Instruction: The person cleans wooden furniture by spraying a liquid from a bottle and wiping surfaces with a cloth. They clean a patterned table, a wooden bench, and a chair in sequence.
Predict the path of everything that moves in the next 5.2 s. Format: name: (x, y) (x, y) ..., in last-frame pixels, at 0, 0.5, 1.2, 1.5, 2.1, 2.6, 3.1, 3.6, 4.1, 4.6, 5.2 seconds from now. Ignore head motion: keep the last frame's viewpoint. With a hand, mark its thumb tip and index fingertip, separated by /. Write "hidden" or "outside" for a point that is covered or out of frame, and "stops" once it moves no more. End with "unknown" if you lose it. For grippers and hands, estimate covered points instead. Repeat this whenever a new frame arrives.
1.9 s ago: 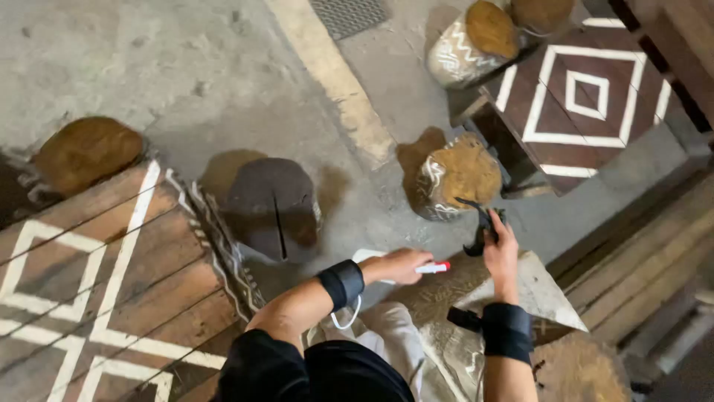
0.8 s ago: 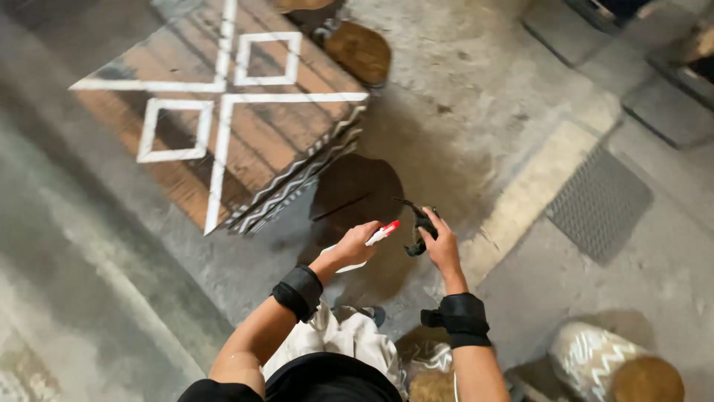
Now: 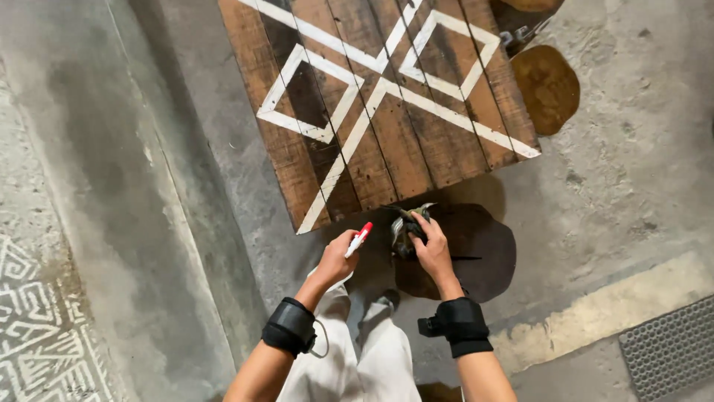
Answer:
white spray bottle with red nozzle: (348, 254) (356, 227) (345, 214) (347, 212) (339, 194) (338, 181) (323, 166) (321, 147) (332, 135) (315, 121) (289, 95)
dark green cleaning cloth: (412, 228) (400, 204) (361, 177) (386, 185) (363, 144) (390, 157) (352, 153) (374, 107) (368, 151) (369, 86) (367, 124)
left hand: (355, 253)/(360, 236) (362, 224)/(362, 213) (349, 212)/(349, 198) (351, 209)/(351, 196) (344, 191)/(343, 179) (343, 180)/(345, 169) (330, 163)/(333, 151) (326, 144)/(326, 133) (338, 132)/(337, 122) (323, 119)/(323, 109) (292, 95)/(301, 86)
right hand: (412, 234)/(414, 213) (399, 212)/(402, 195) (355, 195)/(347, 182) (387, 201)/(374, 191) (357, 162)/(351, 143) (388, 174)/(378, 156) (351, 171)/(340, 158) (367, 120)/(361, 104) (375, 165)/(359, 154) (365, 104)/(360, 84) (355, 135)/(363, 116)

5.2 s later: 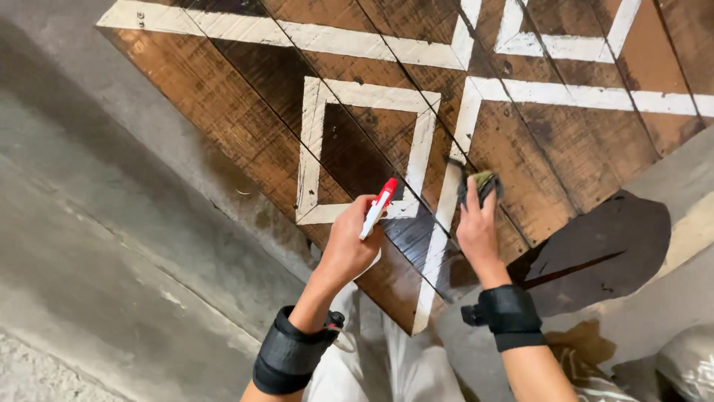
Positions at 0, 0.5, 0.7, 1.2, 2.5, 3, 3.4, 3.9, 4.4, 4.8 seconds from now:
white spray bottle with red nozzle: (368, 229) (341, 216) (318, 208) (311, 120) outside outside outside outside outside outside
dark green cleaning cloth: (480, 188) (481, 168) (449, 131) (405, 134) outside outside outside outside outside outside
left hand: (373, 227)/(380, 201) (347, 212)/(351, 188) (328, 203)/(334, 180) (323, 126)/(332, 104) outside outside outside outside outside outside
right hand: (463, 206)/(471, 177) (460, 183)/(477, 153) (427, 149)/(442, 116) (394, 163)/(396, 130) outside outside outside outside outside outside

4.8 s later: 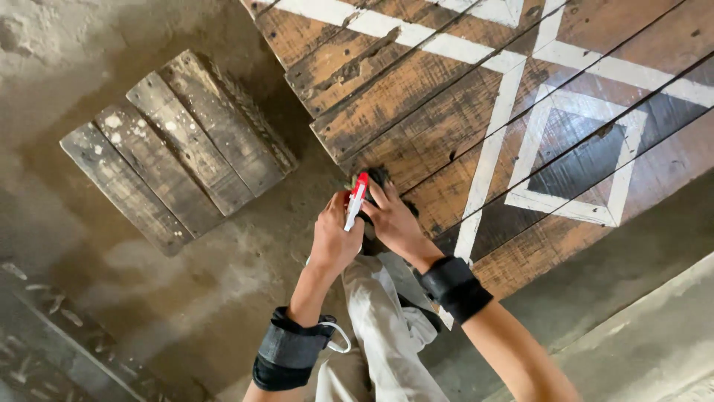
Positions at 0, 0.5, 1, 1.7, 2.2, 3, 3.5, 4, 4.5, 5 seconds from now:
white spray bottle with red nozzle: (350, 220) (362, 191) (426, 148) (454, 89) (470, 76) outside outside outside outside outside
dark green cleaning cloth: (374, 182) (429, 110) (476, 152) (429, 163) (539, 147) (572, 101) outside (578, 46) outside outside
left hand: (354, 216)/(351, 197) (365, 187)/(364, 166) (434, 146)/(433, 123) (461, 88)/(467, 71) (478, 77)/(476, 72) outside outside outside outside outside
right hand: (377, 215)/(355, 197) (423, 136)/(415, 105) (470, 182)/(461, 151) (423, 192)/(411, 164) (512, 162)/(540, 128) (558, 118)/(562, 86) (559, 29)/outside (565, 86)/(557, 39) (610, 30)/outside (634, 15)/outside

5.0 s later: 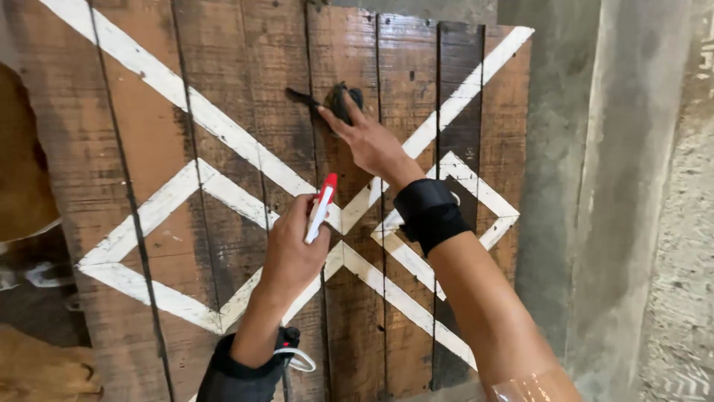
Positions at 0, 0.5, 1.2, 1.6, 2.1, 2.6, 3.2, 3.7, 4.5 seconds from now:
white spray bottle with red nozzle: (315, 229) (305, 171) (319, 282) outside outside outside outside outside hidden
dark green cleaning cloth: (344, 104) (355, 27) (343, 183) (388, 382) outside outside outside outside hidden
left hand: (323, 222)/(318, 199) (312, 161)/(305, 151) (328, 277)/(322, 260) outside outside outside outside outside unknown
right hand: (363, 138)/(319, 107) (344, 64)/(333, 16) (329, 216)/(314, 185) (388, 370)/(371, 360) outside unknown

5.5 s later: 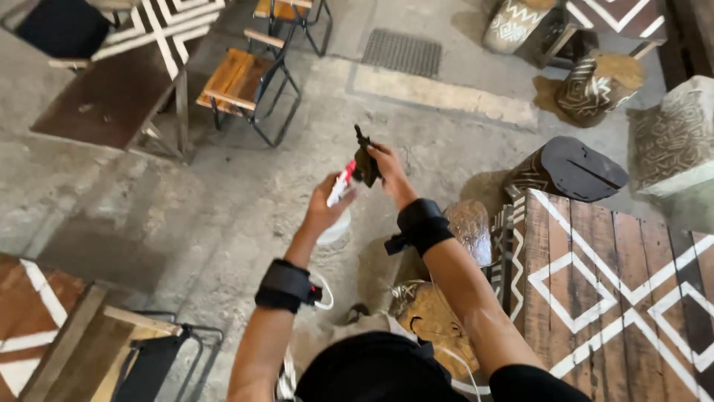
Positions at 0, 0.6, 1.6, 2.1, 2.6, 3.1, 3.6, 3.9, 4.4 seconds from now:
white spray bottle with red nozzle: (336, 207) (357, 98) outside outside outside outside outside outside outside
dark green cleaning cloth: (367, 163) (391, 92) outside outside outside outside outside outside outside
left hand: (357, 189)/(350, 175) (372, 84)/(371, 75) outside outside outside outside outside outside outside
right hand: (369, 148)/(365, 145) (399, 79)/(396, 78) outside outside outside outside outside outside outside

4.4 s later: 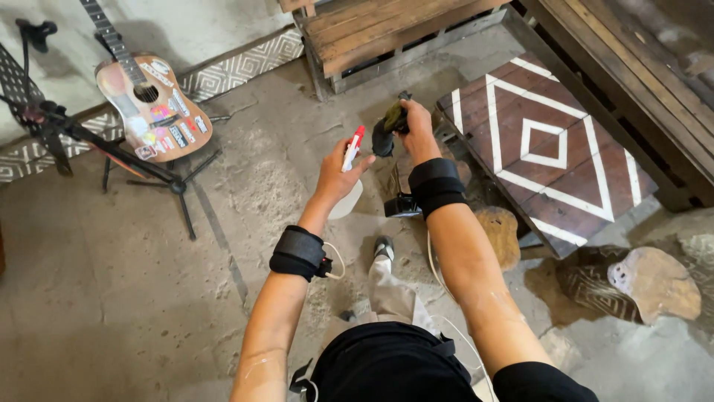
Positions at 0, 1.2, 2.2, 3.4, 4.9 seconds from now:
white spray bottle with red nozzle: (348, 174) outside outside outside outside
dark green cleaning cloth: (388, 127) outside outside outside outside
left hand: (373, 157)/(356, 140) outside outside outside outside
right hand: (403, 98)/(400, 100) outside outside outside outside

